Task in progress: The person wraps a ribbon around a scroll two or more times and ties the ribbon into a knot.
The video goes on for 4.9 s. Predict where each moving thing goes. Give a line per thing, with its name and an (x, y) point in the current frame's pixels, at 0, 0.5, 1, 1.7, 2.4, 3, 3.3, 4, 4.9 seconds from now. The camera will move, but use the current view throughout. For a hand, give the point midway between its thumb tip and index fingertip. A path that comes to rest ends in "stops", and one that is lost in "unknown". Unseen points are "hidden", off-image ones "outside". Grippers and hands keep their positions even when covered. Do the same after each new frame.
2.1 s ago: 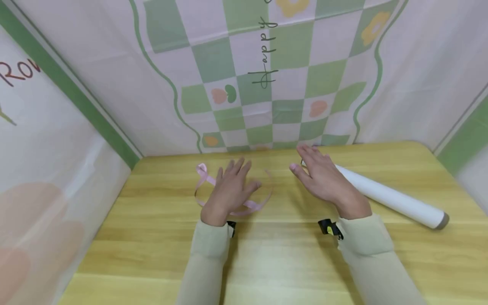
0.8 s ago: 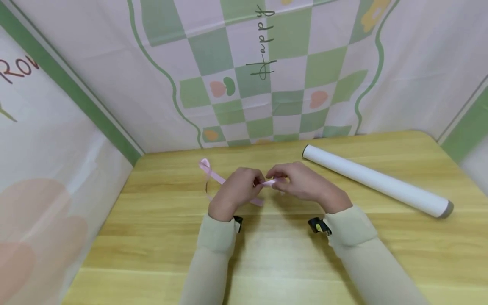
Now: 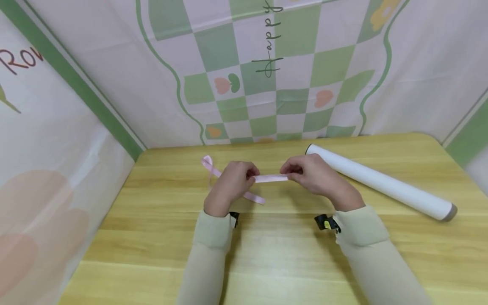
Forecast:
pink satin ribbon: (263, 179) (262, 176) (256, 167) (259, 186) (269, 178) (272, 197) (267, 197) (265, 194) (266, 191)
left hand: (267, 177) (261, 179) (239, 172) (221, 169) (223, 180) (229, 187) (219, 184) (208, 209) (198, 205)
right hand: (294, 175) (309, 164) (327, 156) (349, 164) (378, 182) (362, 197) (361, 198) (369, 211) (383, 195)

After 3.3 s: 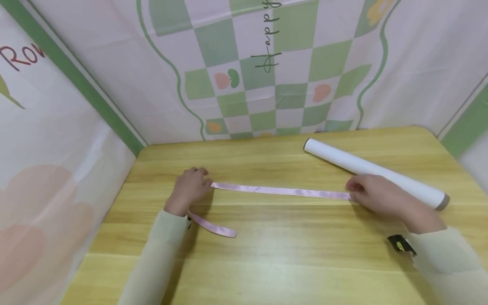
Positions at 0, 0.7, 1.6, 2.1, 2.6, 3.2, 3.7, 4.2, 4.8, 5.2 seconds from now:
pink satin ribbon: (267, 190) (265, 188) (266, 185) (265, 185) (264, 185) (268, 183) (269, 181) (268, 181) (261, 181) (259, 182)
rolled white scroll: (374, 171) (374, 171) (374, 171) (370, 171) (370, 172) (363, 166) (348, 163) (309, 183) (281, 191) (275, 189)
left hand: (220, 178) (210, 203) (200, 199) (223, 181) (211, 189) (215, 188) stops
right hand: (358, 190) (366, 203) (379, 187) (381, 172) (380, 177) (374, 171) (358, 170) (318, 192) (289, 202) (281, 197)

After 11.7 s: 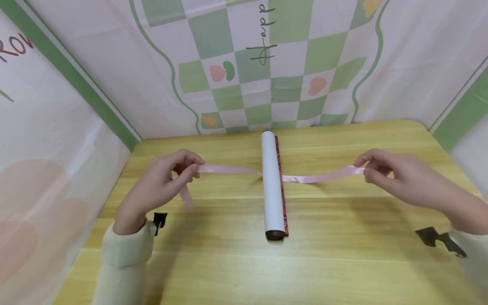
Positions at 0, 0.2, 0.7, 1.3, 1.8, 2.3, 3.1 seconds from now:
pink satin ribbon: (290, 179) (290, 178) (288, 178) (293, 196) (295, 200) (297, 179) hidden
left hand: (211, 168) (222, 167) (277, 145) (350, 162) (340, 175) (316, 177) unknown
right hand: (370, 171) (363, 167) (337, 193) (323, 227) (325, 227) (322, 185) unknown

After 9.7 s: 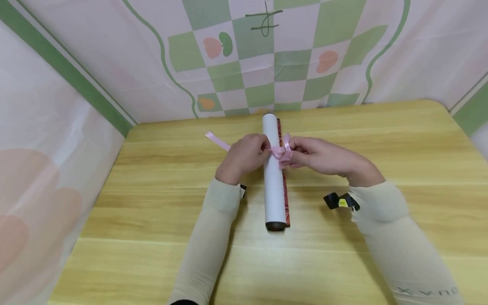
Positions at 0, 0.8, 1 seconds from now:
right hand: (296, 158) (308, 163) unknown

